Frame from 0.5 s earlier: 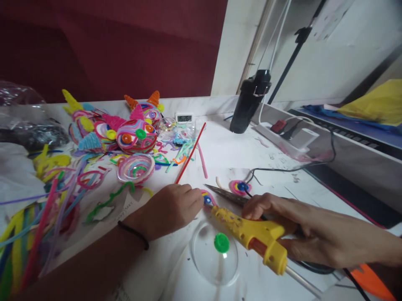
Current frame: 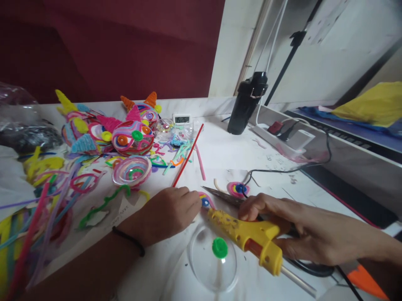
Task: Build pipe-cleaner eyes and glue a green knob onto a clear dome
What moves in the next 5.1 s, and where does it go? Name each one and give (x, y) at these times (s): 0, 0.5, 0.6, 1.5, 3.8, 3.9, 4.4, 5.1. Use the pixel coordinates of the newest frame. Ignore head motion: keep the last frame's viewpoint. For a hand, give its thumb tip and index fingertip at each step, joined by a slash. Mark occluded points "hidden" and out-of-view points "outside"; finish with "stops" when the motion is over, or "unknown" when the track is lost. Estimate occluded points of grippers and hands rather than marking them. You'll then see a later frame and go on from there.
yellow hot glue gun: (249, 235) (249, 234) (250, 234) (245, 229) hidden hidden (276, 240) (265, 197)
right hand: (275, 246)/(248, 226) (276, 244)/(248, 222) (276, 245)/(248, 222) (266, 234)/(251, 221) unknown

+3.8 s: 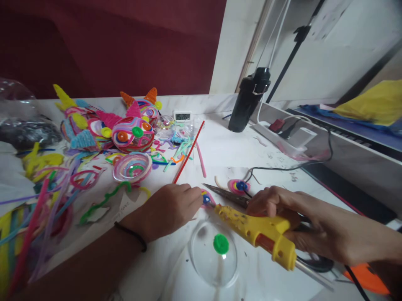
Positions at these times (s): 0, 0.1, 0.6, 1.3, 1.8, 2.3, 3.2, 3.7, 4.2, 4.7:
yellow hot glue gun: hidden hidden (279, 237) (271, 194) (273, 185) stops
left hand: (196, 203)/(198, 205) (196, 203)/(198, 205) (199, 202)/(201, 203) (199, 201)/(201, 204) (195, 206)/(195, 213) (187, 211)/(193, 217) (192, 207)/(196, 208) (193, 211)/(197, 211) (194, 215)/(198, 214) (195, 214)/(199, 214)

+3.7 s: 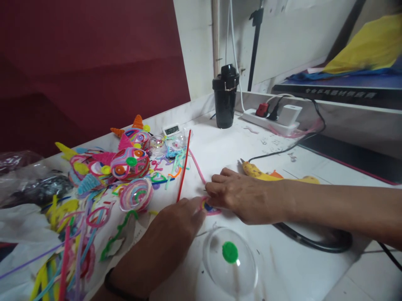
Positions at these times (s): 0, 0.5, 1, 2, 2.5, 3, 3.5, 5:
left hand: (198, 222)/(204, 220) (201, 225)/(205, 223) (201, 224)/(205, 223) (202, 224)/(208, 221) (203, 224)/(208, 225) (202, 222)/(207, 222) (201, 224)/(208, 219) (203, 204)/(209, 202)
right hand: (227, 206)/(216, 210) (230, 208)/(215, 211) (229, 205)/(213, 212) (229, 209)/(216, 211) (222, 221)/(223, 225) (225, 209)/(222, 213) (223, 204)/(217, 205) (290, 198)/(264, 192)

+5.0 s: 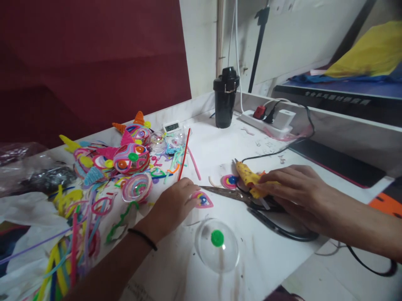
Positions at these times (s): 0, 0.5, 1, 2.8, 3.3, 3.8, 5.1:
yellow hot glue gun: (252, 181) (254, 182) (252, 181) hidden hidden hidden (246, 227)
left hand: (198, 198)/(203, 197) (198, 201)/(201, 197) (197, 202)/(198, 198) (206, 194)/(203, 189) (205, 190)/(206, 193) (207, 190)/(206, 196) (209, 192)/(207, 199)
right hand: (273, 196)/(251, 190) (276, 192)/(253, 182) (266, 185)/(246, 175) unknown

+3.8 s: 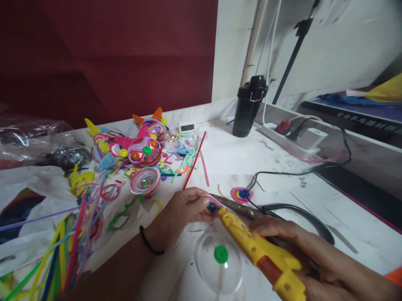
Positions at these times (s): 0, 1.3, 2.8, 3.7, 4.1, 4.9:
yellow hot glue gun: hidden (255, 248) (268, 229) (267, 193) stops
pink pipe-cleaner eye with blue bead: (211, 207) (210, 209) (206, 206) (208, 209) (204, 209) (201, 198)
left hand: (218, 199)/(215, 204) (220, 201)/(216, 208) (206, 199)/(209, 205) (206, 203)/(208, 209) (207, 204)/(207, 209) (205, 192)/(202, 189)

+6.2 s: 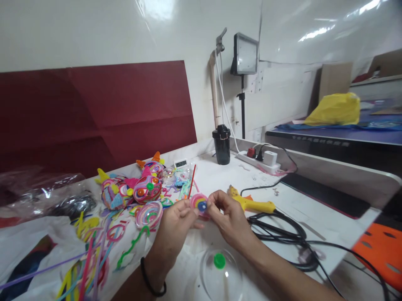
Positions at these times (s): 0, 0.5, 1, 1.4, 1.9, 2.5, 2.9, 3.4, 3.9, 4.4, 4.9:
pink pipe-cleaner eye with blue bead: (200, 205) (202, 206) (200, 205) (201, 206) (203, 207) (204, 208) (204, 208) (202, 212) (201, 214) stops
right hand: (206, 203)/(210, 209) (208, 205)/(210, 210) (207, 202)/(208, 208) (206, 199)/(206, 207) (206, 199)/(208, 210) (206, 199)/(209, 211) (206, 200)/(209, 211) (204, 204)/(208, 216) (204, 206)/(208, 218) (203, 207)/(208, 219) (202, 208)/(205, 218)

